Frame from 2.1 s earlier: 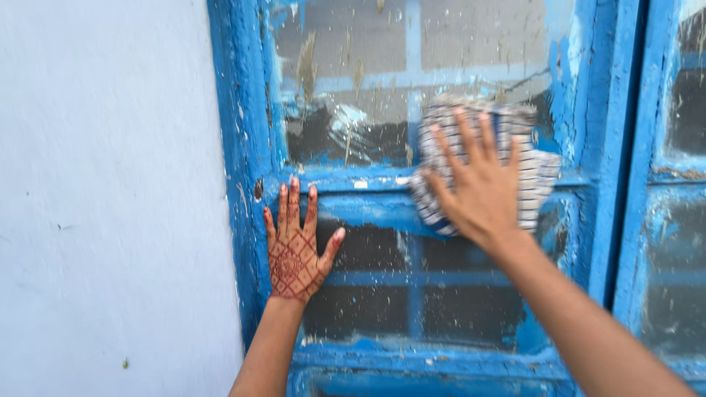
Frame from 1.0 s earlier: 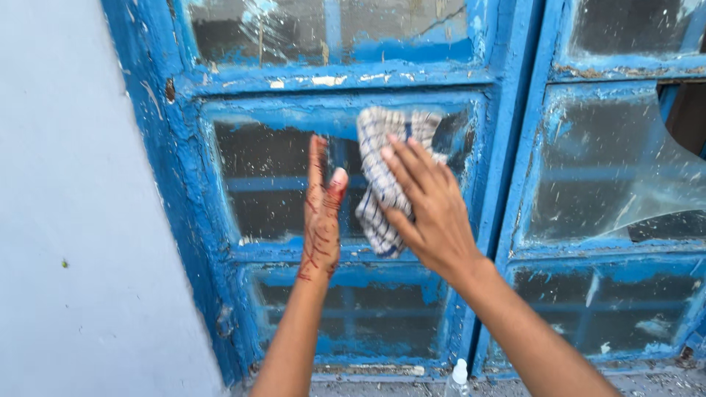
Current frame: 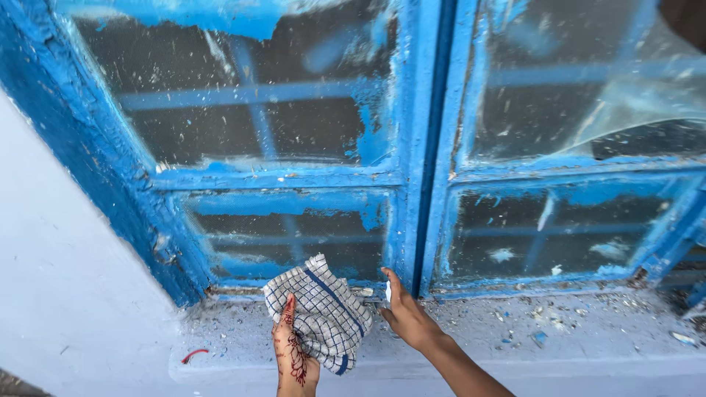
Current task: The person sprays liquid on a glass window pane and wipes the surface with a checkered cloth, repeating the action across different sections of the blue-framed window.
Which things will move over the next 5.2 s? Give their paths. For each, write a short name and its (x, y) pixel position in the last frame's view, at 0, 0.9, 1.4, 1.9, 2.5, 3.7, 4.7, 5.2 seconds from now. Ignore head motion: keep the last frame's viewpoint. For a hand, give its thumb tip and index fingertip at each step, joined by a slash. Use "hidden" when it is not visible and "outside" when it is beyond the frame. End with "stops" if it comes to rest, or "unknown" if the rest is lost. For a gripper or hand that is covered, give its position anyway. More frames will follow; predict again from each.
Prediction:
checkered cloth: (320, 312) (557, 361) outside outside outside (487, 4) (549, 191) (473, 222)
small clear spray bottle: (390, 300) outside hidden hidden hidden outside outside outside
left hand: (290, 302)/(300, 294) (518, 304)/(535, 293) (689, 234)/(702, 213) outside outside outside (509, 162)/(507, 153) (433, 201)/(435, 196)
right hand: (381, 309)/(387, 267) outside outside outside outside outside (665, 124)/outside (621, 82)/(665, 5)

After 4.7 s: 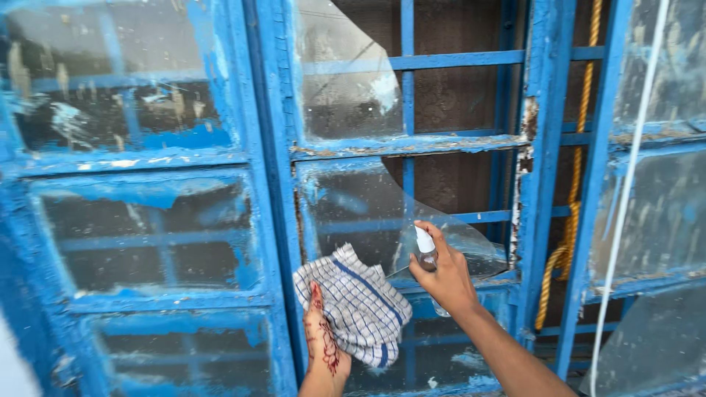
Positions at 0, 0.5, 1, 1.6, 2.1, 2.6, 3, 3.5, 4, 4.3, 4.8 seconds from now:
checkered cloth: (353, 303) (314, 329) (340, 359) outside (356, 389) (345, 222) (329, 113) (336, 103) (339, 94) (347, 75) (344, 93)
small clear spray bottle: (428, 262) (380, 232) (430, 302) outside outside hidden hidden hidden hidden hidden hidden
left hand: (314, 283)/(330, 275) (273, 313)/(290, 308) (300, 342)/(320, 332) outside (321, 372)/(336, 366) (305, 221)/(334, 211) (287, 148)/(274, 130) (296, 153)/(278, 122) (300, 157)/(279, 125) stops
right hand: (409, 257)/(418, 218) (370, 232)/(376, 194) (413, 297)/(427, 261) outside/(430, 393) (419, 392)/(450, 346) (371, 285)/(341, 227) (377, 143)/(344, 102) (342, 143)/(300, 109) (345, 125)/(305, 99) (363, 84)/(330, 51) (348, 135)/(305, 97)

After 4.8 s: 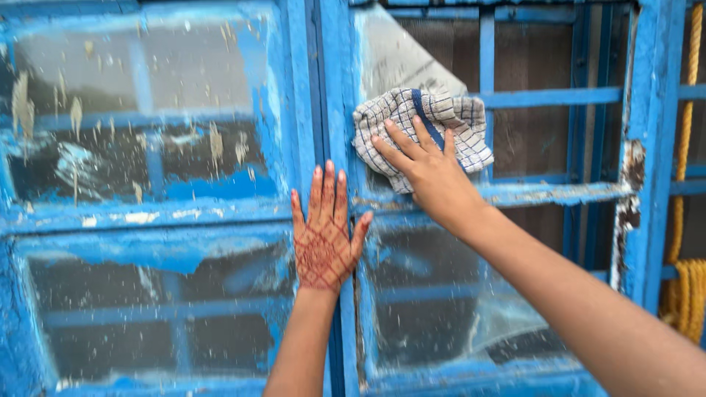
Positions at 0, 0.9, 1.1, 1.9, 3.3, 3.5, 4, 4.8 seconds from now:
checkered cloth: (422, 135) (409, 102) (422, 119) (434, 103) (400, 57) (398, 62) (425, 132) (407, 142)
right hand: (422, 184)/(376, 139) (394, 161)/(379, 102) (416, 167)/(404, 112) (434, 165)/(406, 107) (368, 110)/(376, 50) (368, 94)/(377, 41) (420, 183)/(409, 136) (397, 192)/(387, 141)

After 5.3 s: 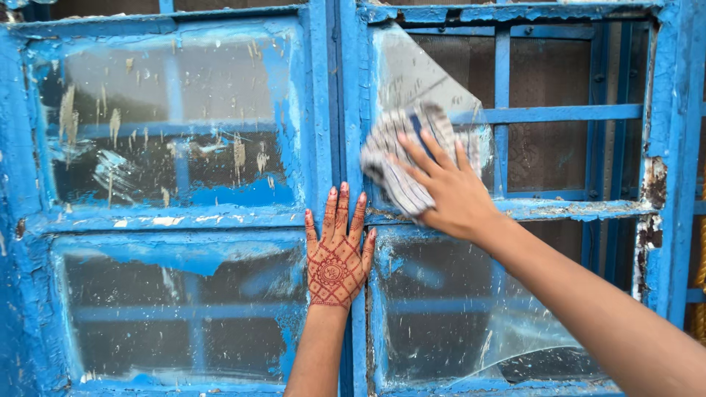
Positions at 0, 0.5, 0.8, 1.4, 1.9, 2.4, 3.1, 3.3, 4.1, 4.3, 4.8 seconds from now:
checkered cloth: (417, 158) (421, 115) (446, 119) (436, 150) (488, 172) (471, 146) (437, 262) (424, 340) (426, 310) (426, 286) (431, 280)
right hand: (418, 207)/(402, 154) (414, 176)/(404, 111) (442, 160)/(428, 110) (439, 187)/(411, 139) (487, 210)/(469, 163) (468, 186)/(459, 141) (432, 317)/(412, 258) (430, 372)/(398, 324) (434, 337)/(407, 291) (420, 332)/(408, 278) (422, 318)/(412, 271)

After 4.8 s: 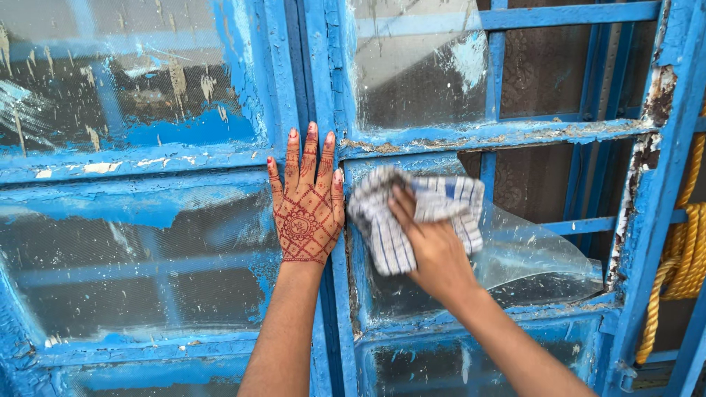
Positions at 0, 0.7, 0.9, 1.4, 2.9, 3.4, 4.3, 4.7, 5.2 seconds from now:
checkered cloth: (414, 217) (426, 211) (429, 293) (477, 259) (474, 350) (482, 357) (528, 358) (410, 396) (417, 384)
left hand: (336, 173)/(329, 132) (339, 176)/(333, 134) (364, 195)/(365, 151) (374, 214)/(378, 172) (380, 345)/(382, 306) (373, 364)/(377, 330) (385, 388)/(383, 352) outside/(367, 363) outside/(372, 368)
right hand: (404, 256)/(392, 208) (416, 252)/(407, 204) (436, 320)/(405, 290) (474, 307)/(460, 250) (483, 380)/(448, 359) (498, 391)/(474, 382) (521, 393)/(491, 355) outside (451, 396)/(412, 396)

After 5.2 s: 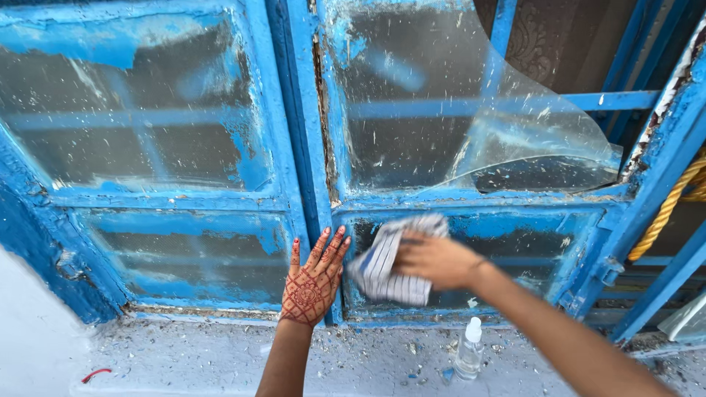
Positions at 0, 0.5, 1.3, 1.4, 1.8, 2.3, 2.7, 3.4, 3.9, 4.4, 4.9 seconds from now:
checkered cloth: (395, 259) (411, 274) (417, 256) (418, 256) (429, 270) (396, 311) (399, 316) (436, 324) (440, 317) (439, 329) (391, 319)
small clear spray bottle: (469, 353) (469, 353) (469, 353) (469, 353) (469, 353) (469, 353) (465, 336) (567, 284) (579, 292) (555, 349) (436, 328)
left hand: (340, 268)/(350, 238) (348, 275)/(354, 242) (383, 289)/(383, 243) (392, 303)/(390, 246) (404, 316)/(401, 251) (371, 334)/(371, 303) (379, 335)/(376, 307) (414, 320)/(409, 298) (421, 329)/(414, 310) (418, 338)/(409, 321) (372, 330)/(363, 315)
right hand: (425, 272)/(389, 268) (442, 287)/(407, 284) (437, 274)/(404, 265) (433, 272)/(400, 264) (444, 291)/(408, 281) (453, 347)/(479, 296) (455, 331)/(479, 296) (553, 275)/(582, 252) (560, 279)/(601, 259) (526, 337)/(573, 320) (408, 331)/(435, 301)

